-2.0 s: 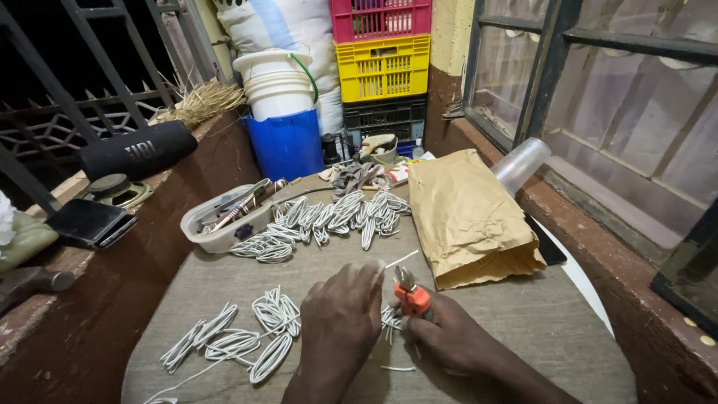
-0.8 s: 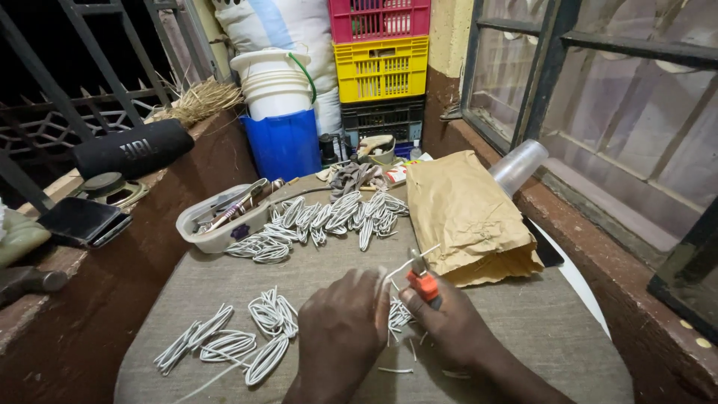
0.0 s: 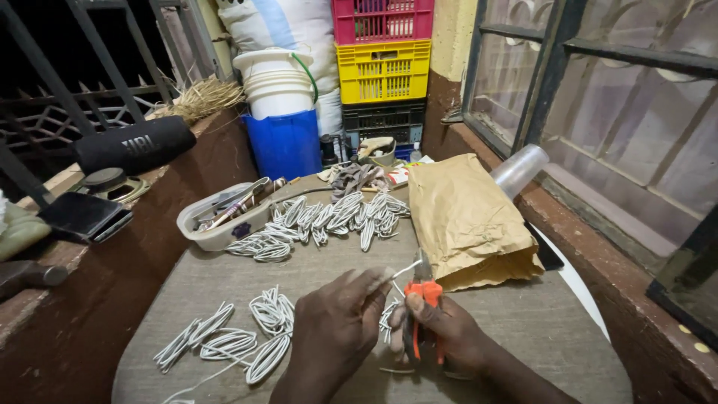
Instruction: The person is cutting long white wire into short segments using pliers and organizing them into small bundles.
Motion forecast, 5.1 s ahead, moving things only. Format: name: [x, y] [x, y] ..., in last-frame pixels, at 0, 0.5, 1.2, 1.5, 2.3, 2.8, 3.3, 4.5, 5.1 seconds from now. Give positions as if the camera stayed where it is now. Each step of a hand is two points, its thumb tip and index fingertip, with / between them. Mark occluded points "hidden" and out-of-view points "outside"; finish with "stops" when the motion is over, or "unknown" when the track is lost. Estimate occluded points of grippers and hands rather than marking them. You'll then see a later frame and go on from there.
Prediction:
orange-handled cutting pliers: [423, 295] [409, 313] [410, 309] [402, 306] [414, 291] [411, 300] [410, 301] [407, 301] [424, 286]
long white wire: [401, 273] [391, 269] [396, 280] [395, 276] [388, 269] [391, 273] [384, 267] [393, 274] [391, 265]
left hand: [387, 292]/[388, 272] [380, 294]/[376, 272] [388, 302]/[380, 291] [382, 298]/[372, 301] [377, 284]/[375, 274] [379, 287]/[379, 274] [373, 286]/[371, 273] [383, 292]/[374, 273] [375, 287]/[375, 277]
right hand: [411, 297]/[392, 325] [395, 333]/[384, 337] [401, 339]/[395, 332] [389, 331]/[385, 325] [397, 309]/[394, 284] [405, 309]/[390, 343] [395, 332]/[390, 348] [390, 313]/[386, 313] [404, 299]/[410, 327]

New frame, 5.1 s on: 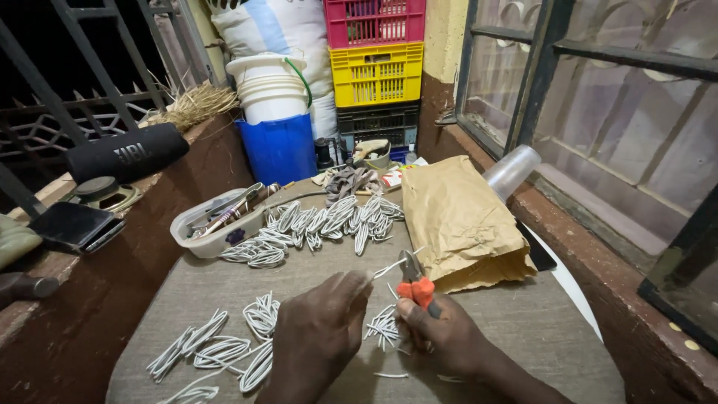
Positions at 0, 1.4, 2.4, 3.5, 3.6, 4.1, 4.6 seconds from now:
orange-handled cutting pliers: [417, 291] [398, 310] [408, 302] [405, 317] [403, 319] [406, 309] [409, 307]
long white wire: [384, 270] [380, 273] [384, 283] [375, 280] [376, 282] [380, 282] [388, 285]
left hand: [368, 293]/[368, 282] [368, 296]/[365, 286] [374, 302]/[370, 290] [362, 303]/[365, 273] [365, 297]/[365, 283] [372, 297]/[365, 302] [379, 301]/[374, 294]
right hand: [398, 304]/[404, 332] [391, 340]/[367, 345] [389, 313]/[378, 321] [386, 344]/[376, 356] [384, 347]/[375, 350] [384, 321]/[378, 325] [387, 314]/[394, 341]

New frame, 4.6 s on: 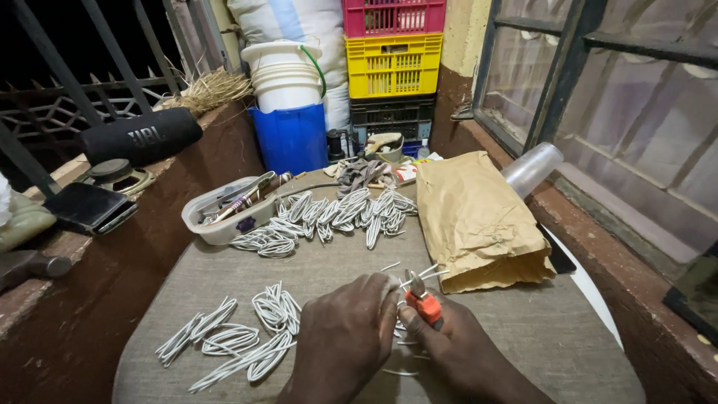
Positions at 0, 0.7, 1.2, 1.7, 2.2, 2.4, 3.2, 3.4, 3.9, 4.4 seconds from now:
orange-handled cutting pliers: [425, 305] [420, 320] [403, 324] [392, 326] [408, 307] [402, 311] [397, 309] [417, 293] [425, 285] [430, 287]
long white wire: [405, 283] [402, 281] [385, 272] [386, 270] [379, 272] [380, 271] [384, 274] [386, 270] stops
left hand: [395, 298]/[391, 291] [395, 290]/[398, 284] [383, 281]/[394, 271] [368, 285]/[385, 268] [371, 282]/[365, 287] [371, 280]/[365, 288] [380, 286]/[370, 288] [372, 286]/[371, 277] [375, 285]/[361, 276] [375, 287]/[368, 300]
right hand: [401, 311]/[408, 339] [405, 327]/[394, 356] [385, 341]/[392, 363] [378, 349]/[394, 375] [392, 322]/[408, 352] [388, 331]/[406, 350] [380, 343]/[394, 301] [401, 319]/[398, 301] [410, 299]/[426, 326] [417, 298]/[415, 326]

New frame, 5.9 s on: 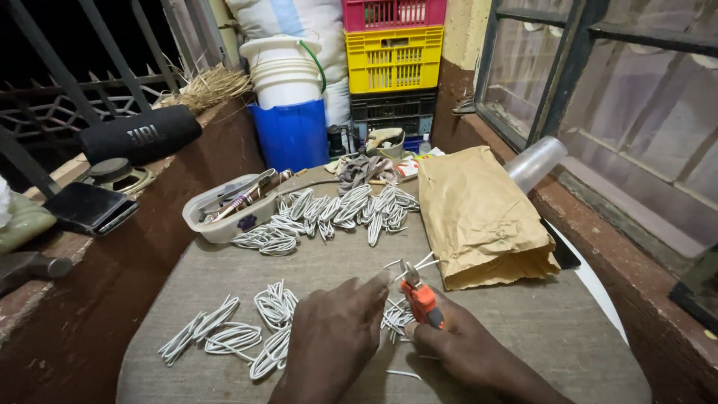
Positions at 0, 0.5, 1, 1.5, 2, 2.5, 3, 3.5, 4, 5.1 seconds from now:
orange-handled cutting pliers: [421, 299] [431, 296] [426, 308] [413, 312] [404, 310] [421, 295] [425, 294] [409, 293] [418, 289] [422, 293]
long white wire: [398, 277] [402, 281] [399, 284] [379, 270] [378, 264] [380, 264] [395, 268] [380, 276] stops
left hand: [383, 300]/[388, 279] [389, 301]/[395, 282] [397, 299]/[407, 275] [379, 284]/[393, 270] [374, 280]/[374, 300] [372, 282]/[372, 267] [384, 290]/[384, 276] [374, 296]/[372, 290] [378, 300]/[377, 280] [364, 290]/[381, 283]
right hand: [408, 327]/[394, 308] [407, 308]/[412, 303] [414, 314]/[396, 347] [396, 330]/[408, 367] [393, 329]/[402, 345] [409, 314]/[436, 333] [427, 313]/[426, 304] [407, 323]/[406, 317] [409, 317]/[411, 279] [409, 315]/[401, 287]

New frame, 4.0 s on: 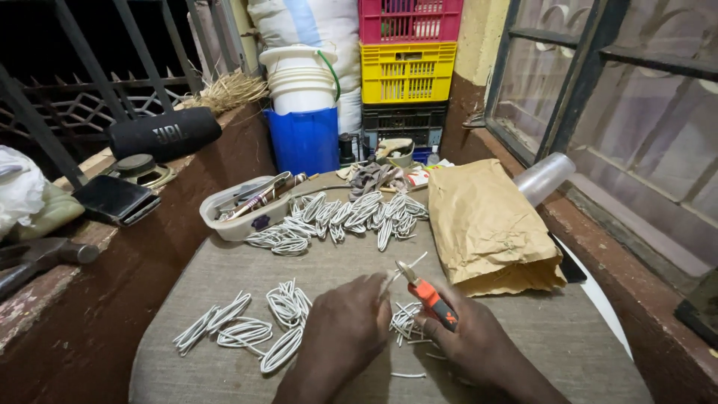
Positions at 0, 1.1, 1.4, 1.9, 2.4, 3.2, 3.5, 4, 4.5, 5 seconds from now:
orange-handled cutting pliers: [426, 294] [430, 298] [428, 301] [423, 300] [426, 303] [424, 305] [424, 306] [426, 310] [433, 301] [412, 346]
long white wire: [397, 275] [394, 275] [397, 275] [399, 284] [389, 290] [381, 287] [382, 287] [389, 286] [387, 282] [383, 283]
left hand: [388, 302]/[387, 283] [376, 291]/[391, 285] [387, 287]/[391, 278] [395, 295]/[389, 285] [397, 296]/[390, 286] [395, 294]/[370, 311] [397, 294]/[367, 311] [402, 298]/[377, 305] [404, 293]/[373, 307] [396, 291]/[380, 303]
right hand: [417, 321]/[420, 284] [417, 319]/[409, 291] [427, 325]/[419, 315] [413, 322]/[413, 305] [412, 324]/[410, 308] [412, 329]/[402, 302] [411, 325]/[404, 301] [410, 326]/[428, 347] [430, 321]/[432, 302] [402, 372]/[424, 361]

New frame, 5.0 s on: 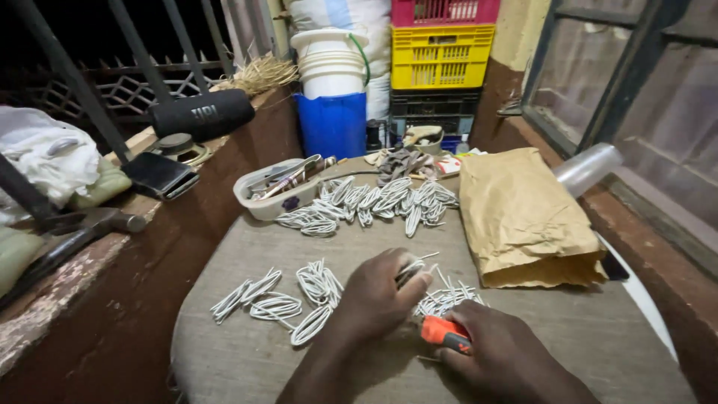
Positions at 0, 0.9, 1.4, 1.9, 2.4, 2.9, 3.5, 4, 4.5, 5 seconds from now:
orange-handled cutting pliers: [439, 331] [463, 349] stops
long white wire: [413, 267] [407, 267] [415, 284] [460, 266] [471, 294] [486, 281] [466, 281] [450, 261] stops
bunch of short white wire pieces: [445, 300] [445, 300] [445, 300] [445, 300] [445, 300] [479, 293] [458, 292] [420, 276] [416, 277] [421, 280]
left hand: [427, 275]/[409, 286] [430, 278]/[433, 291] [414, 251]/[423, 278] [423, 268]/[387, 236] [473, 341]/[446, 316] [475, 315]/[447, 294] [469, 311]/[430, 293] [436, 277]/[400, 278] [436, 280]/[400, 289] [440, 279]/[404, 294]
right hand: [428, 355]/[451, 347] [420, 277]/[418, 291] [428, 257]/[421, 280] [464, 238]/[452, 249] [459, 251]/[441, 261] [483, 224]/[464, 219] [469, 233]/[454, 224] [489, 233]/[473, 235] [468, 244]/[447, 235] [462, 241]/[451, 241]

